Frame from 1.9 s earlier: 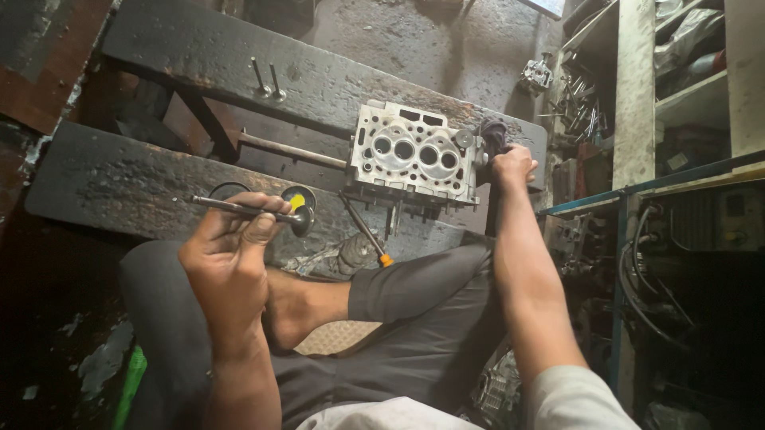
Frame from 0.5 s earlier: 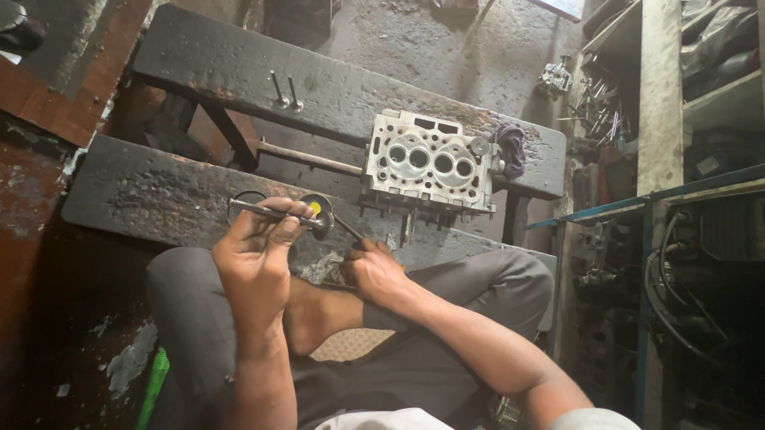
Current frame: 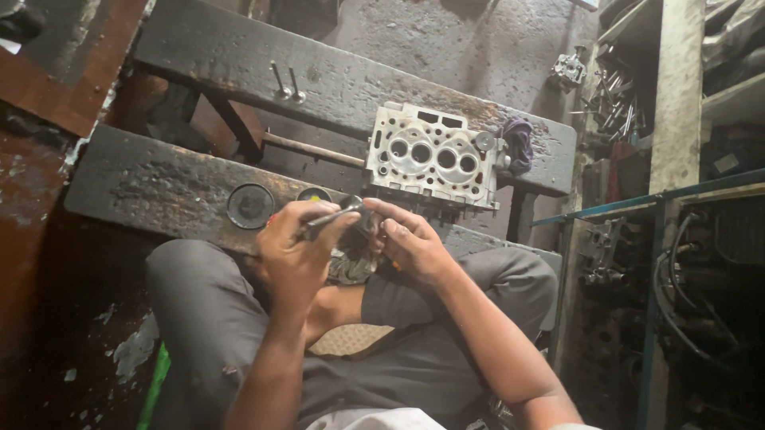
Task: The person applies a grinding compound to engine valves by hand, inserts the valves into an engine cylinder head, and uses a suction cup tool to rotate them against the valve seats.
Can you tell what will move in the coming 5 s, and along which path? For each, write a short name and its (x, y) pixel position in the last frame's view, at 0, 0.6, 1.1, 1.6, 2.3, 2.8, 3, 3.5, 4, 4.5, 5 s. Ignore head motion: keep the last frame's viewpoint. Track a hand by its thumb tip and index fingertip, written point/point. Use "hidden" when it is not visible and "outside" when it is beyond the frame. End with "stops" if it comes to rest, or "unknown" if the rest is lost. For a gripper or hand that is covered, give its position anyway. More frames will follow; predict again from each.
steel engine valve: (331, 216) (397, 204) (461, 136) (463, 136) (454, 137) (442, 140) (441, 139) (430, 145) (419, 152) stops
dirty grey rag: (356, 248) (417, 249) (336, 257) (334, 252) (363, 293) (362, 297) (362, 297) (358, 299) (365, 299) (348, 248) (364, 247)
left hand: (350, 220)/(332, 212) (384, 226)/(371, 195) (365, 276)/(362, 252) (373, 270)/(363, 256) (391, 303)/(366, 302) (388, 300)/(365, 299) (389, 299)/(368, 298) (388, 298)/(366, 301) (388, 295)/(362, 300) (336, 235)/(340, 233) (339, 239)/(338, 228)
right hand: (391, 224)/(366, 203) (415, 200)/(429, 167) (473, 140)/(502, 118) (467, 141)/(508, 118) (455, 144)/(479, 127) (437, 148)/(450, 130) (435, 145)/(449, 127) (448, 172)/(428, 147) (434, 180)/(417, 154) (351, 246)/(349, 226) (354, 251)/(363, 252)

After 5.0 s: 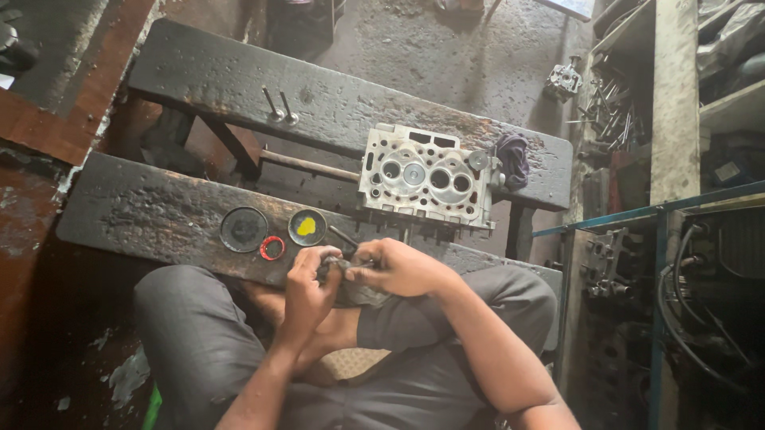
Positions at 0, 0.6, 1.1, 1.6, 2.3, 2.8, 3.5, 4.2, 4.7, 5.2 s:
dirty grey rag: (356, 281) (423, 208) (423, 191) (433, 197) (419, 184) (446, 183) (414, 194) (421, 190) (345, 253) (347, 264)
lapping stick with orange suction cup: (351, 242) (351, 242) (351, 242) (351, 242) (351, 242) (371, 253) (365, 255) (387, 267) (327, 269) (320, 271)
left hand: (336, 263)/(335, 252) (359, 269)/(358, 258) (360, 268)/(358, 256) (359, 267)/(359, 255) (368, 277)/(367, 263) (384, 288)/(395, 263) (376, 285)/(384, 273) (376, 281)/(384, 267) (331, 262)/(324, 247) (325, 268)/(327, 260)
right hand: (351, 277)/(360, 277) (426, 217)/(419, 196) (430, 210)/(422, 197) (430, 212)/(422, 195) (423, 213)/(415, 192) (444, 196)/(445, 169) (417, 220)/(417, 203) (419, 212)/(422, 200) (371, 273)/(338, 247) (374, 283)/(340, 267)

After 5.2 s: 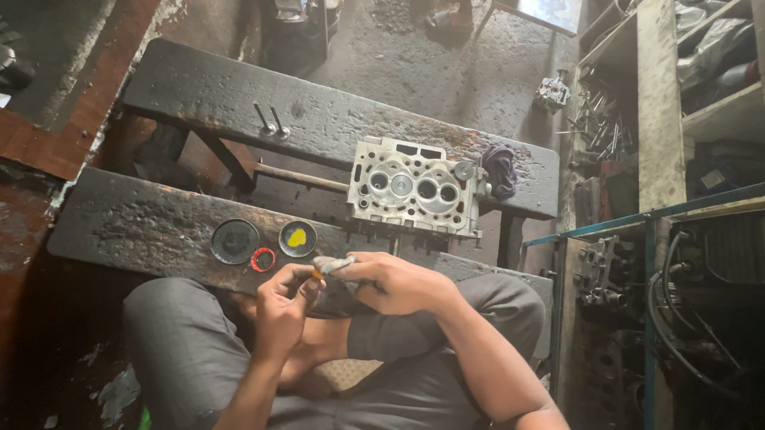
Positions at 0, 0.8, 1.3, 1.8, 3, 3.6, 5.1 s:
dirty grey rag: (339, 275) (334, 286) (334, 288) (337, 277) (348, 290) (340, 298) (337, 299)
lapping stick with orange suction cup: (307, 281) (298, 274) (296, 277) (303, 298) (303, 272) (303, 276) (260, 264)
left hand: (319, 279)/(321, 272) (310, 273)/(315, 265) (309, 281)/(310, 267) (305, 271)/(327, 287) (317, 267)/(322, 254) (322, 274)/(321, 258) (233, 253)/(238, 252)
right hand: (366, 293)/(333, 278) (360, 303)/(333, 280) (356, 304)/(323, 278) (364, 295)/(331, 270) (355, 277)/(329, 263) (335, 284)/(339, 278) (354, 300)/(355, 289)

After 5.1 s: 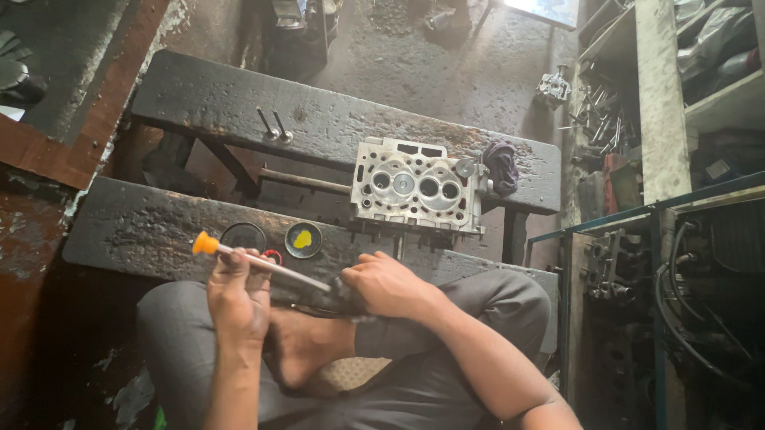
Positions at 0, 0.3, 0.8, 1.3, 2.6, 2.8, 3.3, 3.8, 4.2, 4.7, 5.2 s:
steel engine valve: (403, 184) (403, 184) (403, 184) (399, 187) (395, 187) (401, 177) (398, 167) (402, 171) (399, 175) (402, 180) (407, 170)
dirty grey rag: (341, 299) (339, 283) (358, 278) stops
lapping stick with orange suction cup: (263, 265) (296, 272) (429, 188) (410, 173) (410, 173) (416, 162) (414, 154) (418, 155) (414, 163) (417, 166) (423, 160)
left hand: (236, 255)/(241, 254) (266, 258)/(282, 252) (392, 319)/(385, 280) (388, 320)/(383, 284) (382, 301)/(380, 278) (381, 295)/(376, 274) (381, 293)/(378, 274) (379, 291)/(377, 277) stops
right hand: (357, 299)/(357, 288) (355, 299)/(334, 252) (465, 181)/(442, 212) (421, 140)/(424, 171) (444, 138)/(447, 120) (429, 152)/(422, 137) (427, 144)/(421, 147) (432, 146)/(420, 145) (417, 158)/(429, 150) (418, 162)/(421, 154) (424, 146)/(415, 145)

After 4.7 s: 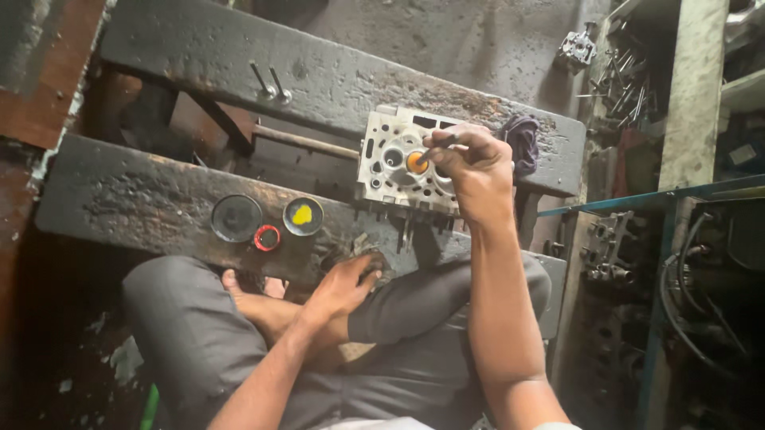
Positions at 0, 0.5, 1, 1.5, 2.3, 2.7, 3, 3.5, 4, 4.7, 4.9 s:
steel engine valve: (416, 164) (425, 154) (418, 158) (431, 161) hidden hidden hidden hidden (451, 145) (431, 152) (432, 157)
lapping stick with orange suction cup: (435, 149) (444, 145) (443, 141) (446, 141) (466, 140) (447, 144) (429, 144) (428, 151) (452, 122) (452, 134) (454, 137)
left hand: (376, 272)/(378, 255) (374, 267)/(376, 252) (372, 268)/(375, 254) (414, 167)/(398, 125) (482, 140)/(480, 74) (450, 99)/(466, 53) (431, 18)/outside (424, 69)/(442, 40) (325, 217)/(309, 192) (268, 258)/(258, 220) (269, 257)/(260, 219)
right hand: (437, 144)/(442, 134) (447, 127)/(437, 124) (460, 114)/(452, 131) (529, 73)/(469, 97) (507, 90)/(518, 69) (492, 111)/(487, 88) (449, 142)/(454, 117) (461, 142)/(457, 115) (476, 93)/(444, 124) (459, 144)/(468, 109) (463, 149)/(468, 118)

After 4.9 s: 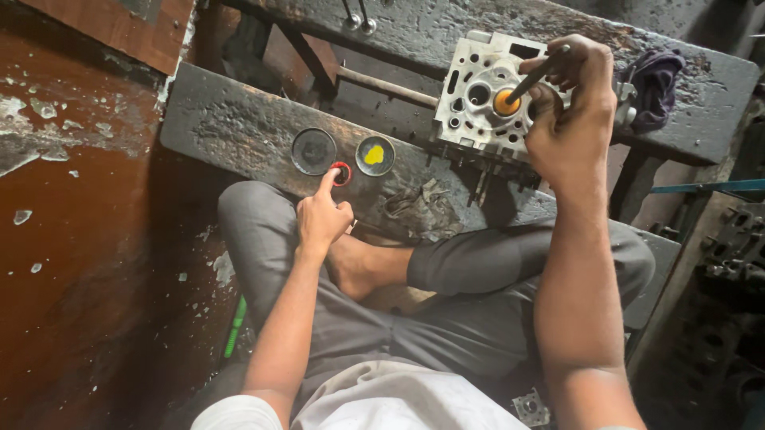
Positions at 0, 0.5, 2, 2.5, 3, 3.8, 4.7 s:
steel engine valve: (506, 103) (504, 100) (507, 99) (498, 104) (496, 108) (490, 116) (506, 115)
lapping stick with orange suction cup: (534, 76) (535, 73) (528, 76) (534, 75) (523, 86) (517, 91) (535, 89)
left hand: (340, 204)/(335, 167) (340, 204)/(335, 168) (460, 183)/(451, 151) (434, 228)/(427, 198) (423, 213)/(421, 202) (429, 212)/(417, 204) (432, 212)/(418, 205)
right hand: (546, 93)/(555, 52) (524, 82)/(554, 44) (510, 81)/(524, 66) (496, 82)/(529, 68) (541, 64)/(535, 57) (541, 63)/(542, 34) (527, 79)/(573, 46)

